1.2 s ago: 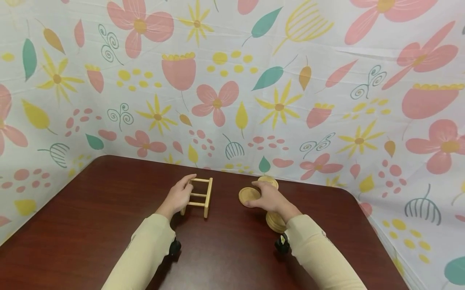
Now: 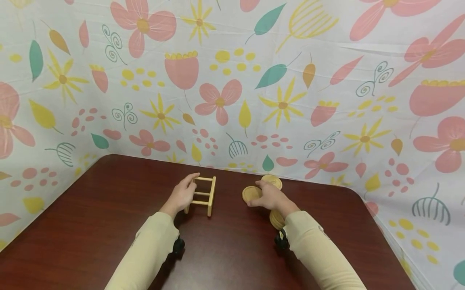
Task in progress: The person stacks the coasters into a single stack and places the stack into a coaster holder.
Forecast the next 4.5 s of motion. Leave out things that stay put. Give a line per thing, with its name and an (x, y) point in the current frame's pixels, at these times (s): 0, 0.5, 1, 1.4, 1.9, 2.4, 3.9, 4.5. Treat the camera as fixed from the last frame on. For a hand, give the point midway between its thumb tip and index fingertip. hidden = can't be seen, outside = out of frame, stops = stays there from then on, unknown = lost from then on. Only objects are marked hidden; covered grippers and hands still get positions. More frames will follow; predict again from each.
round wooden coaster: (252, 196) (252, 195) (252, 195) (253, 194) (254, 193) (256, 192) (277, 196) (285, 199)
right hand: (259, 192) (259, 194) (260, 195) (261, 193) (261, 191) (263, 190) (282, 193) (290, 196)

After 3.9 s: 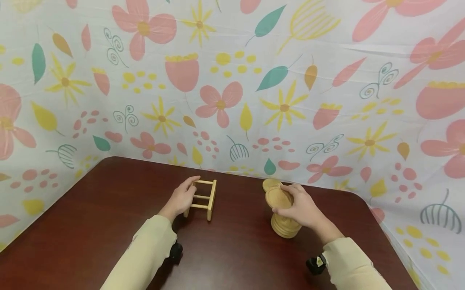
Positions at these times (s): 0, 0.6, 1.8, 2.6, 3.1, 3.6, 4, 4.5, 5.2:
round wooden coaster: (278, 200) (286, 203) (290, 207) (290, 213) stops
right hand: (284, 197) (292, 200) (296, 206) (296, 212) (295, 213) (295, 213) (294, 214) (293, 208) (288, 195)

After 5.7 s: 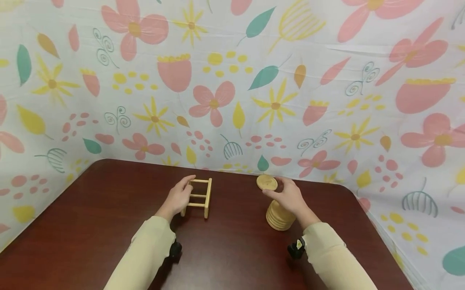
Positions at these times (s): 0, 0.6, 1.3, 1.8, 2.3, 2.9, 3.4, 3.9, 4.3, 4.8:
right hand: (277, 183) (271, 175) (271, 175) (272, 180) (272, 182) (271, 183) (270, 184) (271, 182) (271, 184) (275, 182)

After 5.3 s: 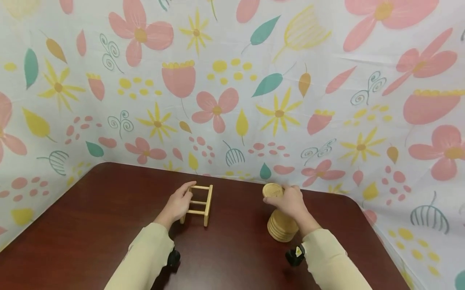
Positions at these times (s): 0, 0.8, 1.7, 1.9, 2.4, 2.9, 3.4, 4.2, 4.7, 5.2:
round wooden coaster: (274, 193) (278, 197) (284, 205) (285, 208) (285, 212) (285, 215) (288, 217) stops
left hand: (201, 185) (201, 185) (201, 184) (201, 184) (201, 185) (201, 184) (201, 184) (202, 184) (213, 181) (258, 195)
right hand: (280, 191) (286, 196) (291, 203) (292, 206) (292, 210) (292, 213) (294, 215) (296, 214) (298, 212) (303, 213)

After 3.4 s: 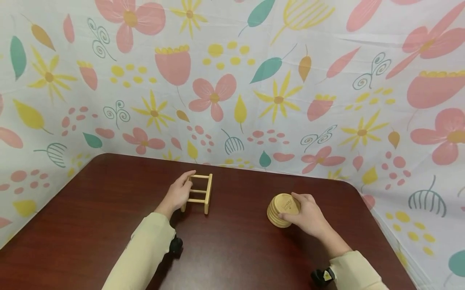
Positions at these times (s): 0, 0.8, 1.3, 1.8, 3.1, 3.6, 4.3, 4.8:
round wooden coaster: (287, 205) (287, 206) (287, 206) (287, 206) (284, 207) (277, 206) hidden hidden
left hand: (201, 174) (202, 174) (213, 171) (258, 184) (282, 203) (275, 201) (285, 203) (282, 209)
right hand: (293, 203) (296, 202) (297, 200) (302, 201) (303, 206) (294, 206) (282, 207) (285, 211)

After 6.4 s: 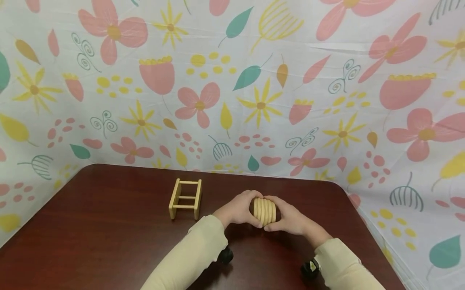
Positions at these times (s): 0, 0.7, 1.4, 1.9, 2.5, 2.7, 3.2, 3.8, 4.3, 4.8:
stack of wooden coasters: (264, 211) (265, 212) (264, 211) (259, 211) (255, 211) (254, 210) (253, 210) (252, 211) (250, 209) (246, 207)
left hand: (271, 212) (271, 212) (271, 211) (266, 210) (261, 210) (261, 210) (260, 210) (259, 210) (257, 209) (254, 207)
right hand: (271, 211) (270, 213) (269, 213) (264, 211) (260, 212) (259, 212) (259, 211) (257, 212) (255, 210) (251, 208)

